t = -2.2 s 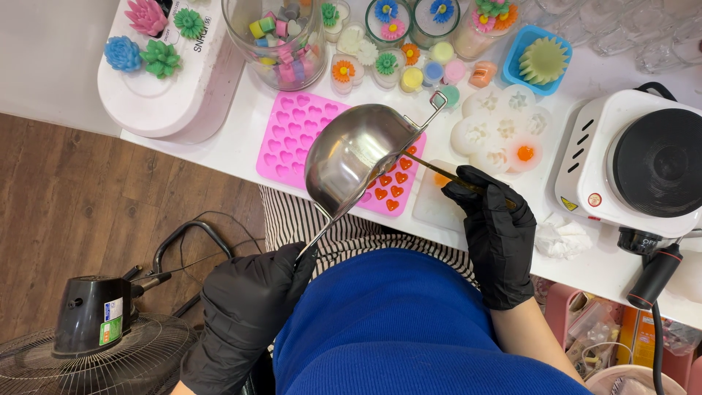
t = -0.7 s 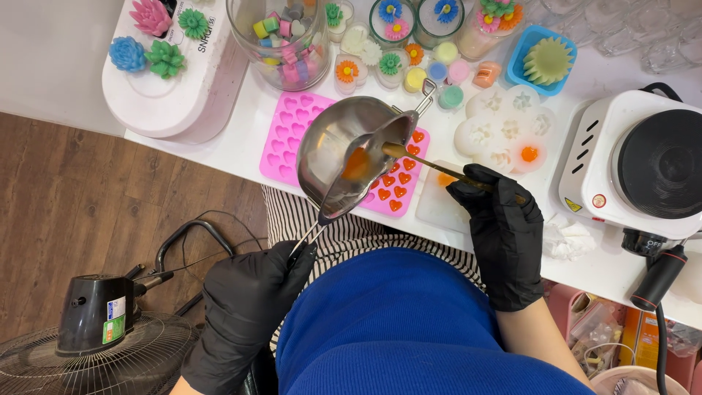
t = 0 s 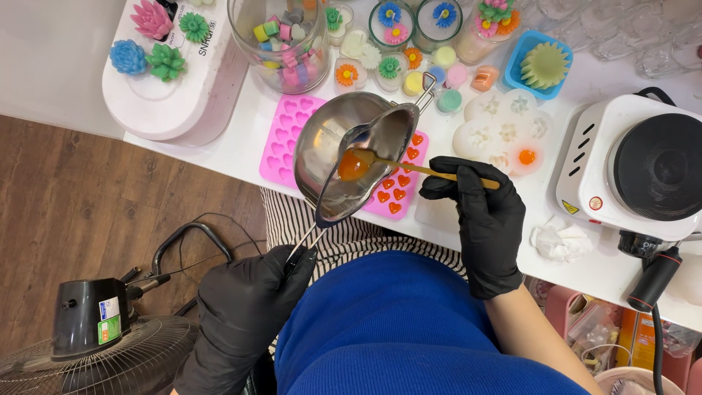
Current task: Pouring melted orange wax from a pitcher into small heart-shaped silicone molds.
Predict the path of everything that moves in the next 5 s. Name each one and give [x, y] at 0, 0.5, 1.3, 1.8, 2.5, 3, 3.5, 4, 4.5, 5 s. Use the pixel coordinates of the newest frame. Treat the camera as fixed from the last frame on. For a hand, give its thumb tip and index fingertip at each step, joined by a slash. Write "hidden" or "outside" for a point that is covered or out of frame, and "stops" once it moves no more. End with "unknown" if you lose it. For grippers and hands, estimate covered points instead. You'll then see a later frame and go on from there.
stainless steel wax pitcher: [353, 154] [344, 152] [304, 140] [309, 142] [313, 139] [317, 143] [331, 146] [339, 146] [317, 137] [302, 133]
small gold spoon: [432, 172] [429, 175] [448, 183] [442, 184] [442, 187] [436, 168] [412, 166] [417, 164] [439, 167] [450, 172]
left hand: [307, 261]/[297, 255] [309, 257]/[297, 251] [286, 260]/[286, 250] [291, 261]/[291, 255] [294, 258]/[296, 250] [299, 255]/[296, 251] [307, 258]/[302, 257] [313, 255]/[304, 247] [300, 251]/[290, 245] [290, 248]/[284, 245]
right hand: [467, 174]/[451, 165] [482, 169]/[458, 165] [497, 182]/[474, 175] [487, 186]/[467, 180] [483, 193]/[471, 184] [485, 174]/[471, 159] [442, 169]/[428, 158] [454, 161]/[439, 154] [495, 164]/[466, 158] [495, 182]/[484, 171]

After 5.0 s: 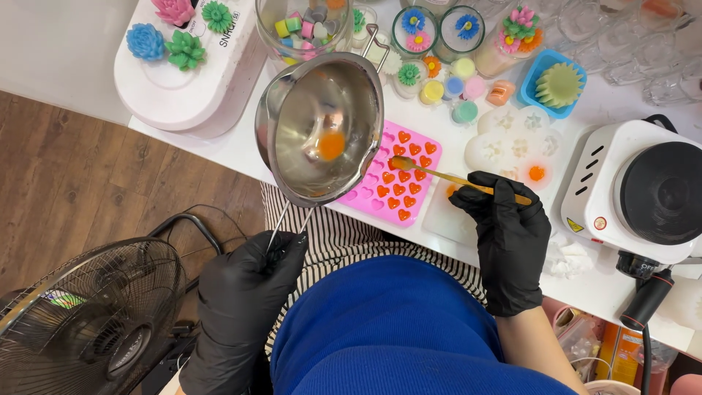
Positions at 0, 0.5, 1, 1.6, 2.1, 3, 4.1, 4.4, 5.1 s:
stainless steel wax pitcher: [321, 129] [324, 130] [342, 134] [372, 135] [335, 129] [330, 130] [331, 126] [332, 126] [354, 133]
small gold spoon: [461, 181] [455, 187] [443, 154] [425, 170] [455, 166] [460, 170] [467, 163] [465, 166] [439, 153]
left hand: [300, 244]/[294, 241] [303, 244]/[298, 241] [314, 247]/[305, 240] [336, 250]/[324, 244] [312, 242]/[299, 235] [307, 243]/[293, 239] [311, 241]/[307, 239] [313, 240]/[309, 239] [325, 247]/[320, 244]
right hand: [504, 194]/[493, 183] [486, 201]/[476, 188] [482, 167]/[464, 151] [472, 169]/[452, 163] [506, 170]/[481, 162] [506, 179]/[491, 171] [509, 178]/[492, 164] [500, 183]/[492, 168] [475, 166]/[462, 152]

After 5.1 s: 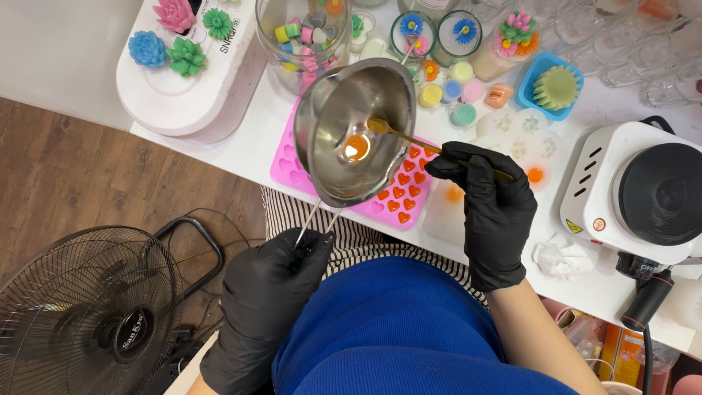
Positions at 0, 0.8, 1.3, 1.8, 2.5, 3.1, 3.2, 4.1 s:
stainless steel wax pitcher: [355, 132] [322, 130] [300, 120] [309, 120] [335, 128] [393, 136] [398, 137] [308, 120]
small gold spoon: [440, 151] [463, 182] [448, 197] [447, 201] [470, 174] [452, 168] [449, 174] [469, 200]
left hand: [327, 245]/[322, 242] [306, 245]/[303, 244] [294, 246]/[292, 243] [298, 246]/[297, 241] [315, 247]/[313, 248] [353, 252]/[340, 246] [356, 254]/[342, 249] [296, 245]/[291, 240]
right hand: [476, 164]/[463, 151] [519, 184]/[489, 176] [494, 201]/[478, 195] [488, 206]/[477, 197] [530, 182]/[509, 168] [498, 174]/[482, 162] [496, 175]/[476, 167] [517, 203]/[491, 197]

